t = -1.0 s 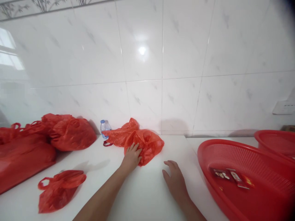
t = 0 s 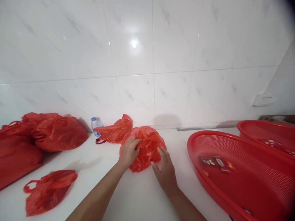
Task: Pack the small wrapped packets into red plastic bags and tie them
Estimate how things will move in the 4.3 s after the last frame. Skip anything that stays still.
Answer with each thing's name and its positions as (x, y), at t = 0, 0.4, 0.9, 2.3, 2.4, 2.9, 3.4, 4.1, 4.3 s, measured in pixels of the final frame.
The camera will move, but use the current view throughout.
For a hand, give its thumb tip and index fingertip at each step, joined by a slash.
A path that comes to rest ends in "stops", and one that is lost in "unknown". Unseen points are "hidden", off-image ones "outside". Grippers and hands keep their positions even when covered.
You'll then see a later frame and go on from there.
red plastic bag: (143, 152) (145, 162) (149, 161) (152, 185) (145, 179) (147, 175) (147, 170) (141, 188) (137, 192)
left hand: (136, 149)/(143, 141) (131, 146)/(134, 147) (139, 157)/(142, 155) (145, 174)/(145, 176) (139, 168)/(138, 170) (137, 168)/(136, 172) (116, 161)/(113, 158) (124, 168)/(129, 164) (125, 170)/(128, 166)
right hand: (155, 162)/(157, 149) (166, 157)/(164, 153) (170, 152)/(171, 152) (169, 157)/(168, 158) (169, 157)/(167, 158) (146, 177)/(147, 172) (169, 158)/(169, 158) (169, 160)/(171, 153) (153, 178)/(149, 170)

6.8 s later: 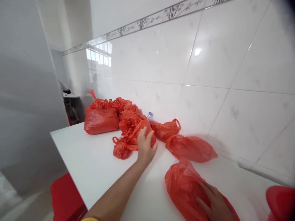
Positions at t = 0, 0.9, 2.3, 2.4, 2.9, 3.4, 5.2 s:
red plastic bag: (191, 192) (191, 191) (189, 191) (188, 191) (189, 189) (179, 187) (182, 187)
bundle of red plastic bags: (139, 132) (148, 128) (144, 129) stops
left hand: (156, 142)/(153, 132) (152, 138)/(140, 129) (188, 199)/(194, 201) (184, 201)/(190, 199) (174, 174)/(175, 164) (168, 165)/(168, 162) (167, 169)/(169, 162)
right hand: (199, 196)/(199, 181) (198, 197)/(198, 183) (196, 203)/(196, 189) (199, 208)/(196, 190) (208, 195)/(205, 192) (189, 206)/(188, 184) unknown

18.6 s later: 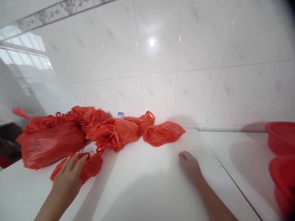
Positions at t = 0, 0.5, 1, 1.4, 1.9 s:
red plastic bag: (164, 134) (164, 134) (166, 133) (170, 139) (167, 142)
left hand: (78, 173)/(87, 157) (152, 150)/(157, 144) (162, 141)/(161, 132) (156, 141)/(164, 138) (141, 141)/(142, 138)
right hand: (181, 157)/(180, 158) (182, 157)/(180, 158) (183, 155)/(181, 157) (178, 154)/(181, 143) (186, 151)/(183, 155)

